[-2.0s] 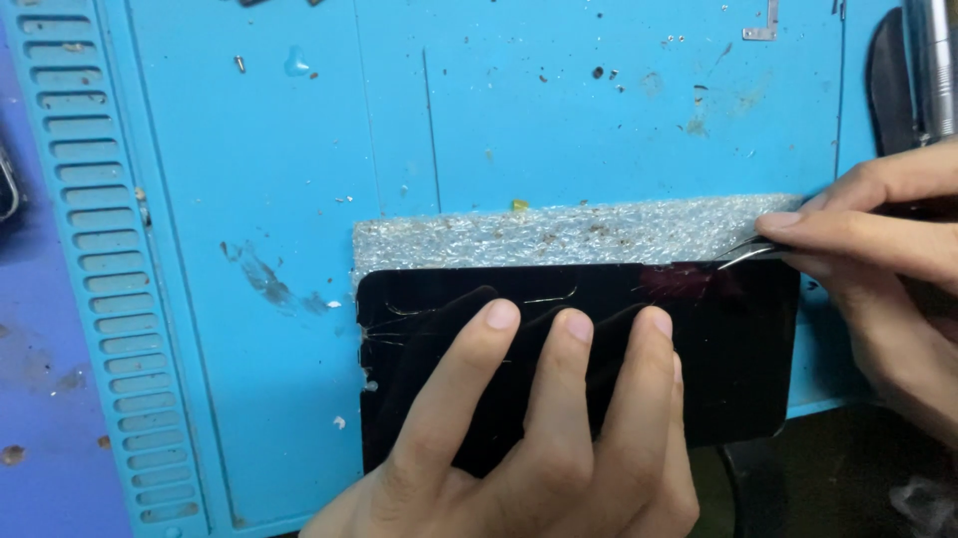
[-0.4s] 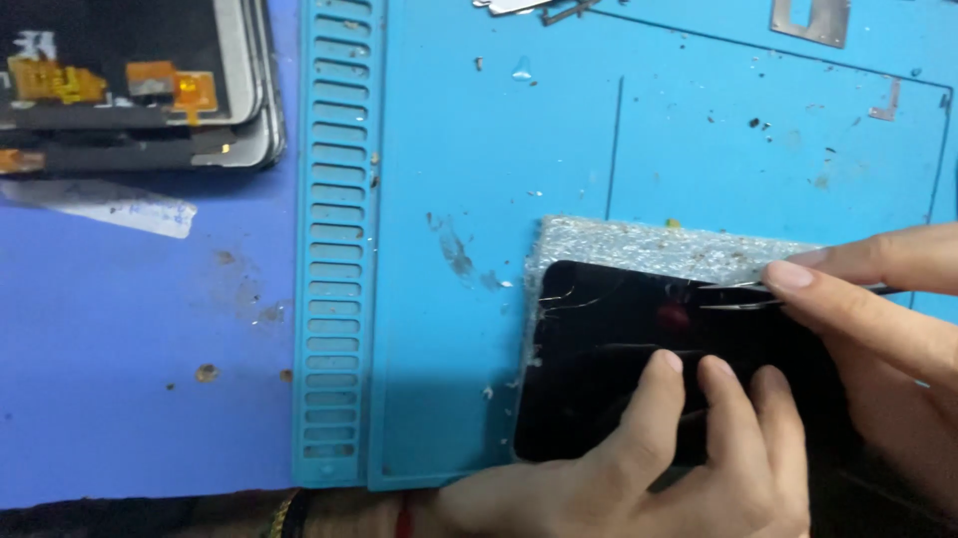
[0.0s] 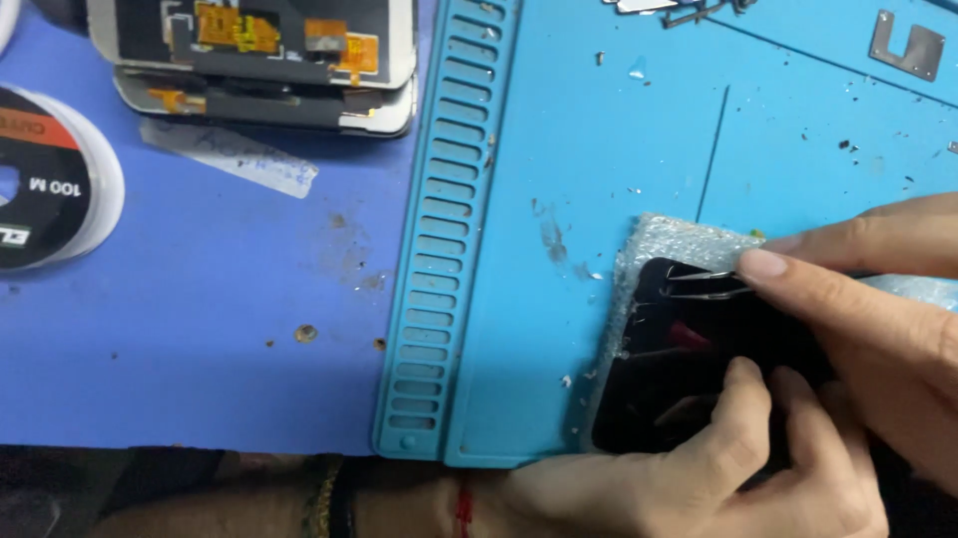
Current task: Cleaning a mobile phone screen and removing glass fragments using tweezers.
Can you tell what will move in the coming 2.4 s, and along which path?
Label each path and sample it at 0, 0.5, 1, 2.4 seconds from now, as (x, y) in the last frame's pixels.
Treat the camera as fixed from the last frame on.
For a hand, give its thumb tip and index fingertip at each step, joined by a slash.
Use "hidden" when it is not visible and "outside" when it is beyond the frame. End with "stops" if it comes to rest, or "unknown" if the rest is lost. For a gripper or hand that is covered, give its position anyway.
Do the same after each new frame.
cracked black phone screen: (756, 381) (752, 390) (811, 408) outside
curved metal tweezers: (778, 278) (898, 299) outside outside
left hand: (793, 378)/(810, 384) (846, 499)/(842, 451) (878, 419)/(948, 385) outside

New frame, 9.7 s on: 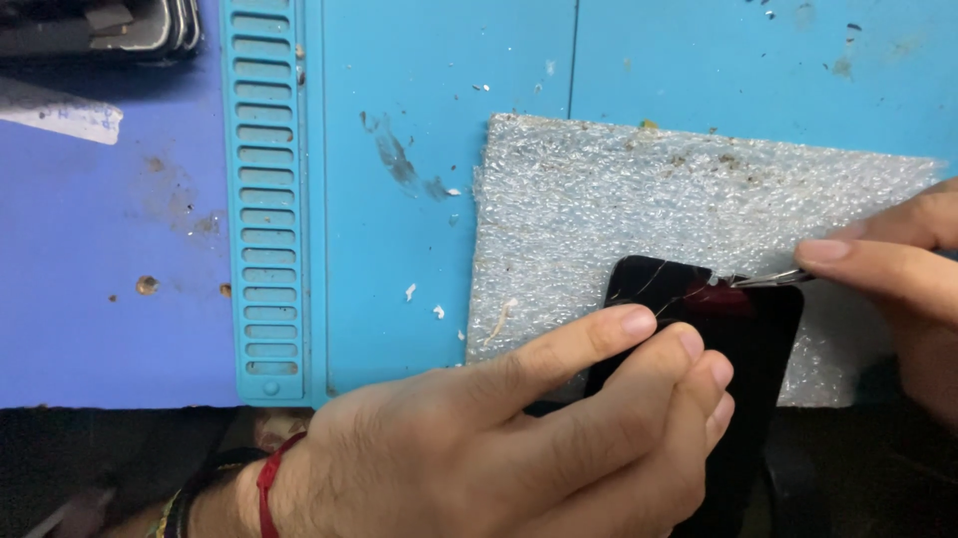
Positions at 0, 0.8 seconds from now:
cracked black phone screen: (680, 436) (701, 472)
curved metal tweezers: (838, 271) outside
left hand: (675, 418)/(710, 400) (825, 504)/(873, 476)
right hand: (839, 289)/(811, 246) outside

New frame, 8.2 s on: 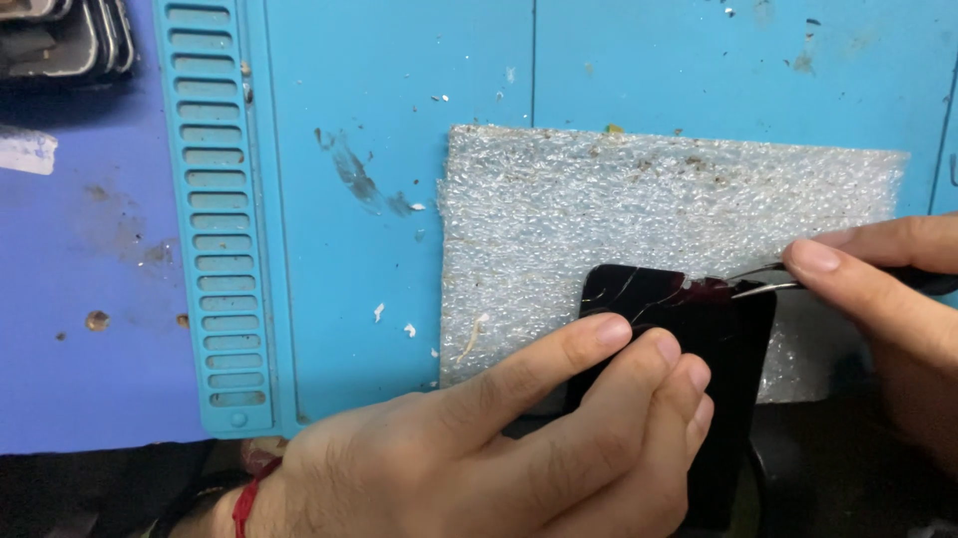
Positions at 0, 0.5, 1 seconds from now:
right hand: (838, 333)/(794, 252) (816, 270)/(790, 260) (826, 345)/(806, 245)

